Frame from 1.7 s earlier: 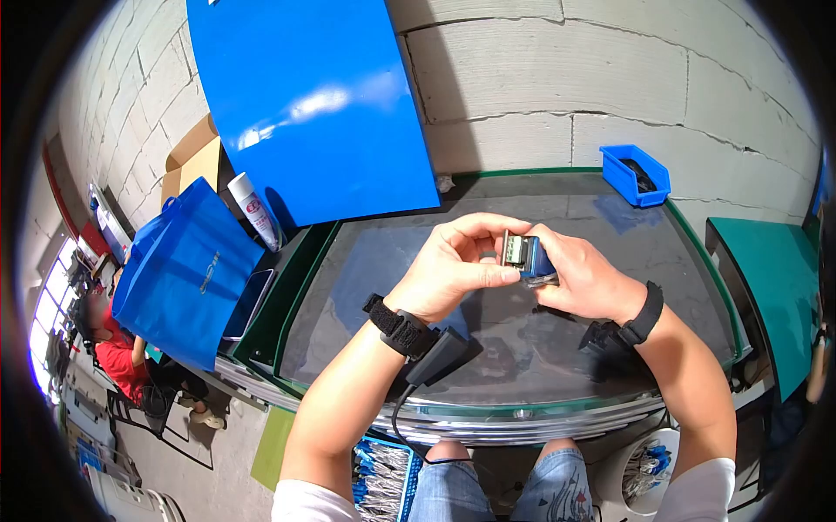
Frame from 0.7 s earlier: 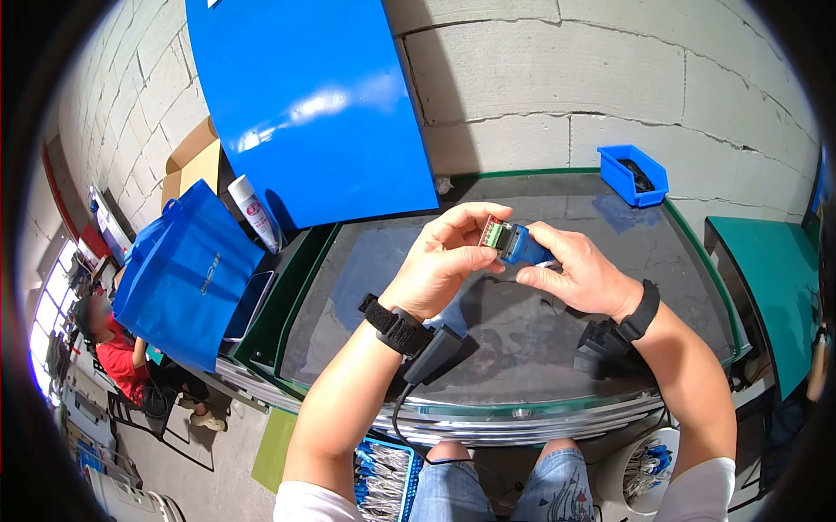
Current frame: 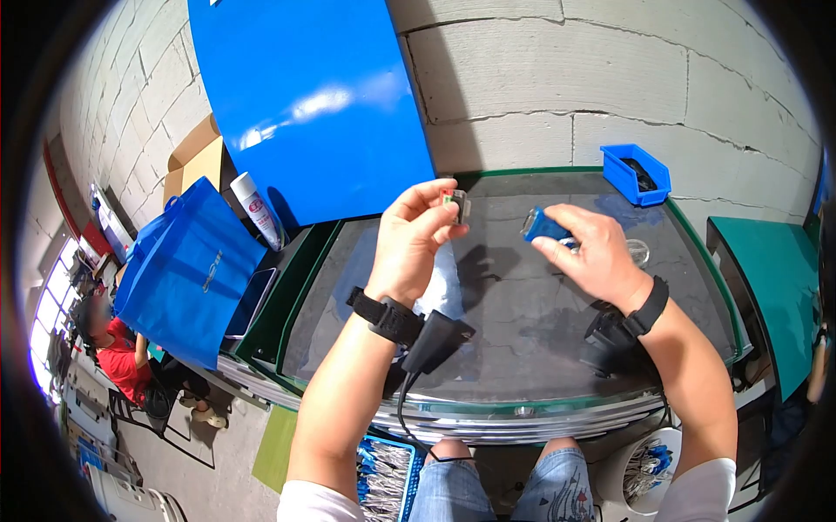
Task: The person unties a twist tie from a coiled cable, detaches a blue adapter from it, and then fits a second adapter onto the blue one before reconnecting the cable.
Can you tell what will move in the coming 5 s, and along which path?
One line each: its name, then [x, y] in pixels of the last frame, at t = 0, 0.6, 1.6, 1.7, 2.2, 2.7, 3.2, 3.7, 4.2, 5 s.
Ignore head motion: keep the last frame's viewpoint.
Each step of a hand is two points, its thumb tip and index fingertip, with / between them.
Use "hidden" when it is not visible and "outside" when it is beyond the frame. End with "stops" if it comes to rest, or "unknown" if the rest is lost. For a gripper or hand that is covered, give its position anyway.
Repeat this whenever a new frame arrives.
small green terminal-block adapter: [456, 206] [500, 236] [503, 241] [504, 241] [499, 242] [501, 241] [501, 241] [499, 246] [501, 236] [505, 247]
coiled silver cable with blue adapter: [547, 230] [541, 244] [543, 249] [544, 249] [537, 254] [537, 254] [538, 254] [537, 255] [539, 251] [535, 259]
left hand: [452, 204]/[454, 182] [489, 234]/[498, 208] [491, 242]/[499, 213] [492, 243]/[499, 212] [496, 251]/[500, 218] [491, 246]/[494, 212] [493, 248]/[499, 212] [497, 255]/[499, 224] [494, 235]/[497, 208] [495, 248]/[503, 216]
right hand: [541, 245]/[547, 215] [532, 267]/[534, 238] [531, 272]/[534, 240] [531, 273]/[533, 241] [529, 277]/[531, 242] [529, 278]/[530, 242] [529, 278]/[531, 242] [528, 274]/[529, 243] [528, 271]/[531, 240] [527, 282]/[529, 250]

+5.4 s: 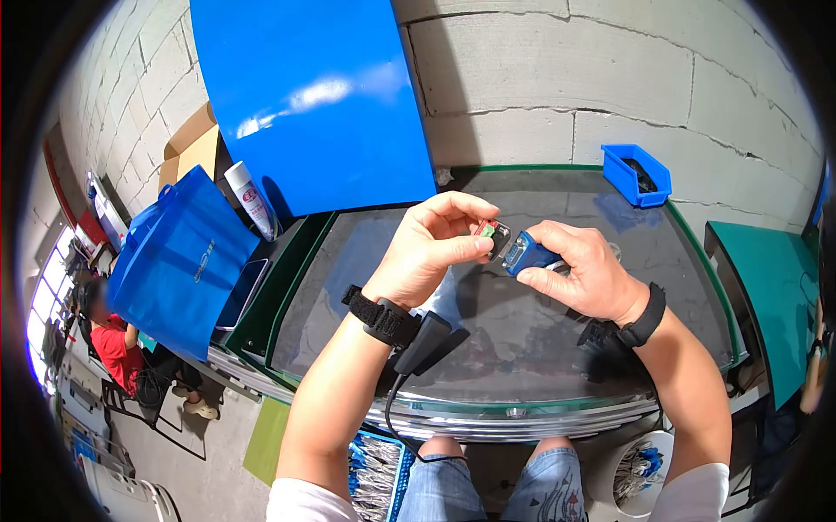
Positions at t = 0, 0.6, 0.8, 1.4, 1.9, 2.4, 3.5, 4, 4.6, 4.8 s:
small green terminal-block adapter: [494, 238] [494, 238] [493, 240] [501, 237] [486, 219] [463, 203] [441, 207] [422, 192] [437, 160] [431, 160]
coiled silver cable with blue adapter: [530, 256] [532, 254] [532, 254] [532, 252] [528, 249] [536, 241] [542, 242] [514, 238] [479, 229] [457, 218]
left hand: [488, 240]/[491, 209] [492, 245]/[489, 214] [495, 252]/[489, 218] [502, 254]/[497, 218] [500, 241]/[502, 200] [478, 212]/[486, 199] [497, 227]/[498, 217] [466, 201]/[470, 199] [502, 225]/[501, 202] [463, 200]/[466, 195]

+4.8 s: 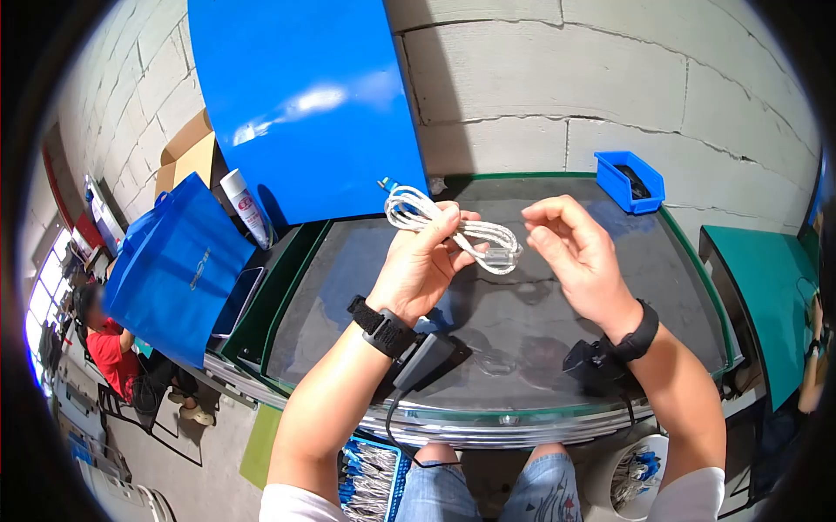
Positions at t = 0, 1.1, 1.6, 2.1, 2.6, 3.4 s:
small green terminal-block adapter: [422, 172] [380, 172] [474, 186] [560, 206] [534, 159] [530, 149]
coiled silver cable with blue adapter: [448, 228] [449, 225] [453, 230] [480, 265] [470, 236] [466, 241]
left hand: [454, 211]/[458, 206] [483, 254]/[479, 195] [463, 218]/[475, 203] [497, 272]/[506, 269] [485, 243]/[487, 232] [486, 249]/[485, 234]
right hand: [531, 239]/[526, 220] [529, 258]/[517, 257] [513, 289]/[511, 280] [523, 248]/[518, 234] [528, 256]/[525, 250] [522, 257]/[522, 243]

